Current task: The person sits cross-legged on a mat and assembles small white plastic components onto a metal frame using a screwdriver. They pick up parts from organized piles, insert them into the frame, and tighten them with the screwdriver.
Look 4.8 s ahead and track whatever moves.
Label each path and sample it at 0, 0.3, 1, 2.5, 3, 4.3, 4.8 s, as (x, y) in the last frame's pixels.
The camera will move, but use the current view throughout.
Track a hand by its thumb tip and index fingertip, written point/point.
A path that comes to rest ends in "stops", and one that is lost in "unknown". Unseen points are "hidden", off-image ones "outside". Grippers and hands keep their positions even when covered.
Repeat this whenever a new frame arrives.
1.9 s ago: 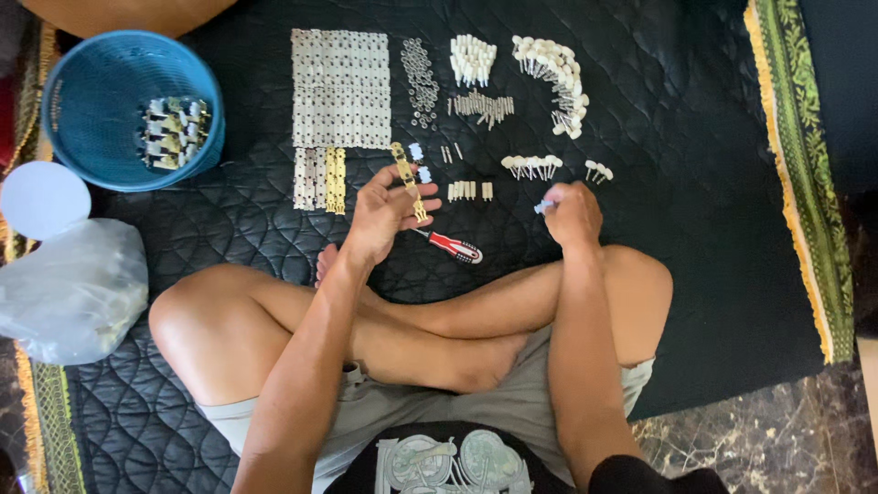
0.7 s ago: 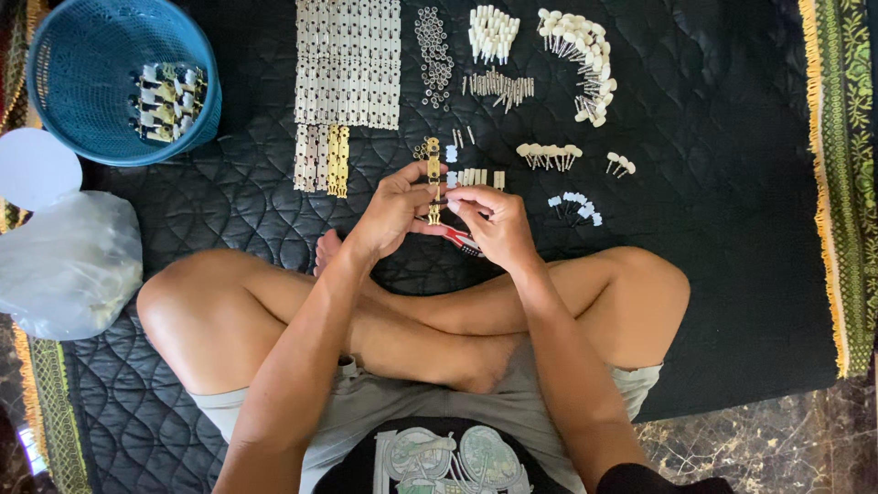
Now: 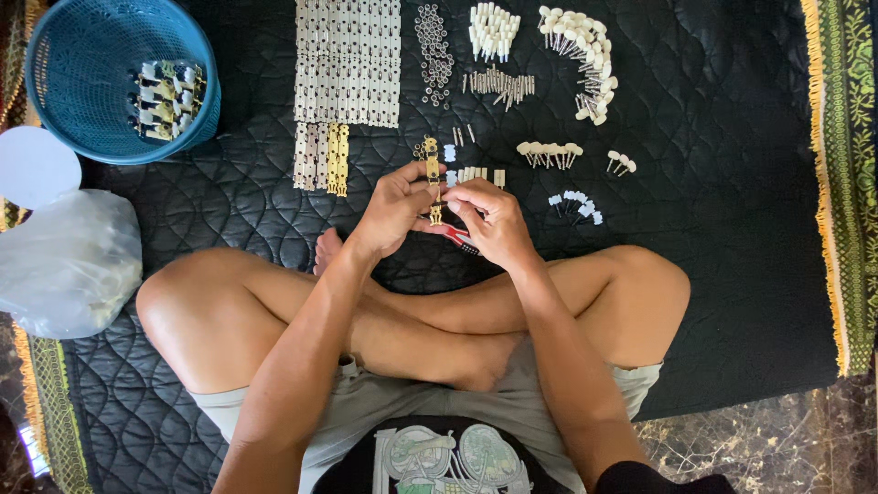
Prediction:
gold metal frame plate: (434, 180) (433, 178) (430, 175) (421, 167) (435, 178) (443, 175) (453, 205)
white-headed tuning peg: hidden hidden (452, 197) (450, 179) (464, 183) (470, 164) (463, 181)
left hand: (438, 193)/(445, 171) (437, 189)/(444, 169) (438, 190)/(441, 164) (430, 176)/(426, 153) (445, 187)/(441, 167) (439, 173)/(441, 177) (447, 197)/(438, 182)
right hand: (450, 199)/(441, 195) (451, 200)/(441, 195) (447, 204)/(447, 185) (513, 189)/(517, 184) (460, 195)/(459, 187) (474, 179)/(465, 180) (477, 186)/(469, 194)

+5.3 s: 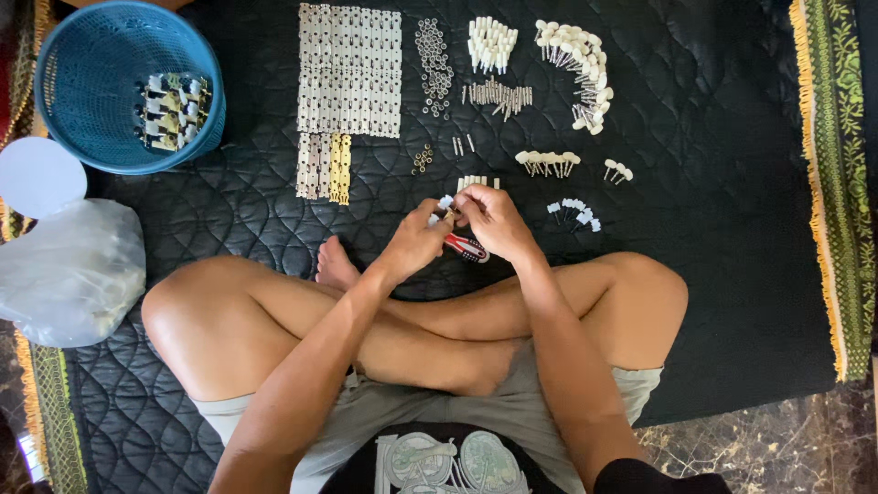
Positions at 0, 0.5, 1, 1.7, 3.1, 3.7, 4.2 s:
gold metal frame plate: (446, 218) (436, 204) (399, 177) (410, 181) (426, 186) (427, 190) (431, 196)
white-headed tuning peg: (446, 202) (428, 189) (380, 163) (395, 167) (413, 176) stops
small brass gear: hidden hidden hidden (426, 160) (427, 183) (428, 185) (431, 189)
left hand: (452, 223)/(451, 214) (432, 210)/(436, 208) (396, 181)/(405, 186) (408, 185)/(416, 190) (426, 190)/(417, 176) (429, 192)/(420, 180) (428, 190)/(433, 199)
right hand: (460, 200)/(453, 208) (451, 173)/(442, 179) (418, 168)/(418, 173) (431, 168)/(432, 164) (429, 185)/(429, 185) (431, 185)/(434, 179) (434, 186)/(437, 183)

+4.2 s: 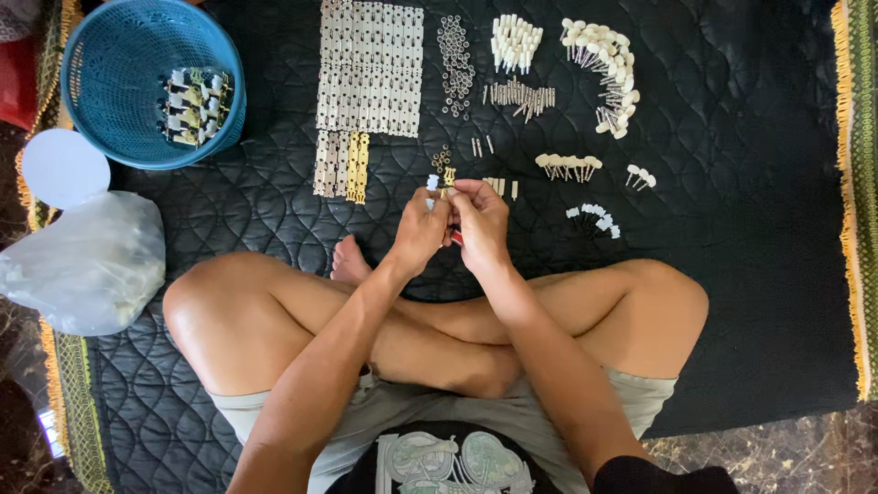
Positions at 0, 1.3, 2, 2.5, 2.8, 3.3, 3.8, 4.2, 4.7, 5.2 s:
gold metal frame plate: (447, 199) (441, 206) (443, 209) (446, 207) (443, 199) (437, 196) (433, 192) stops
red flag-patterned screwdriver: (457, 237) (496, 200) (488, 205) (487, 207) (487, 209) (485, 214) (481, 209) stops
left hand: (445, 193)/(449, 202) (438, 200)/(442, 195) (442, 204)/(444, 198) (442, 204)/(448, 205) (439, 202)/(434, 190) (434, 198)/(423, 179) (429, 196)/(418, 174) (427, 194)/(414, 170) stops
right hand: (451, 189)/(454, 186) (496, 211)/(493, 191) (490, 212)/(486, 195) (488, 216)/(483, 200) (482, 217)/(483, 205) (489, 230)/(494, 210) (490, 215)/(489, 203) (492, 210)/(487, 201) (482, 222)/(493, 197) (486, 216)/(491, 200)

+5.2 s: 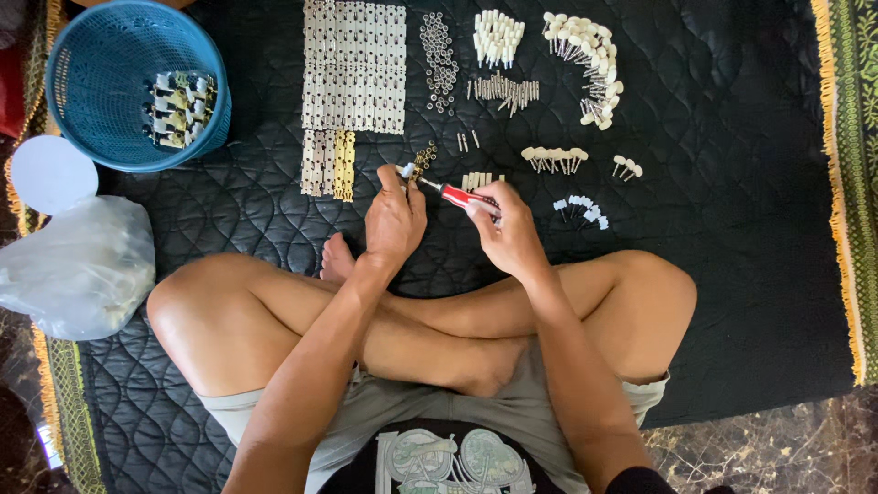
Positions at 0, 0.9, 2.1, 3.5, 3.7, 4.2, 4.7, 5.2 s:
white-headed tuning peg: (406, 170) (409, 169) (410, 172) (410, 174) (409, 174) (412, 175) (416, 179) (420, 182)
left hand: (412, 188)/(396, 169) (413, 187)/(396, 168) (415, 190)/(400, 169) (415, 193)/(401, 174) (414, 193)/(400, 174) (418, 195)/(403, 180) (420, 198)/(404, 178) (424, 202)/(409, 184)
right hand: (471, 207)/(475, 191) (470, 205)/(466, 195) (475, 204)/(471, 193) (465, 214)/(472, 197) (464, 215)/(472, 198) (467, 214)/(474, 201) (463, 214)/(473, 205) (460, 222)/(471, 210)

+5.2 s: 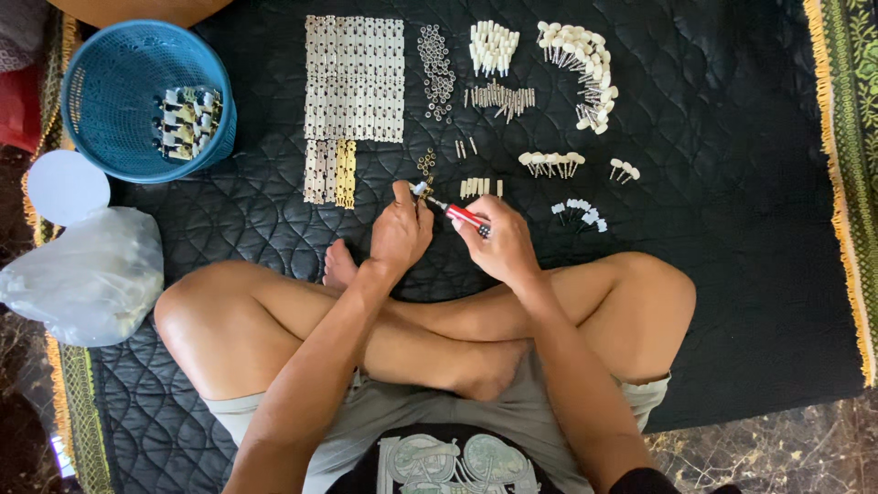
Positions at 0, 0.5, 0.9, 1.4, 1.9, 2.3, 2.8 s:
gold metal frame plate: (423, 198) (425, 197) (427, 198) (429, 192) (423, 207) (442, 234) (443, 234)
red flag-patterned screwdriver: (462, 215) (462, 218) (456, 227) (458, 228) (453, 266) stops
left hand: (423, 207)/(408, 190) (425, 206)/(410, 188) (425, 210)/(406, 183) (428, 197)/(419, 187) (412, 180)/(432, 195) (444, 213)/(455, 217) (442, 208)/(444, 216)
right hand: (457, 225)/(467, 214) (456, 232)/(466, 215) (463, 215)/(456, 233) (455, 218)/(453, 230) (459, 213)/(455, 201) (458, 214)/(451, 213) (453, 224)/(451, 219)

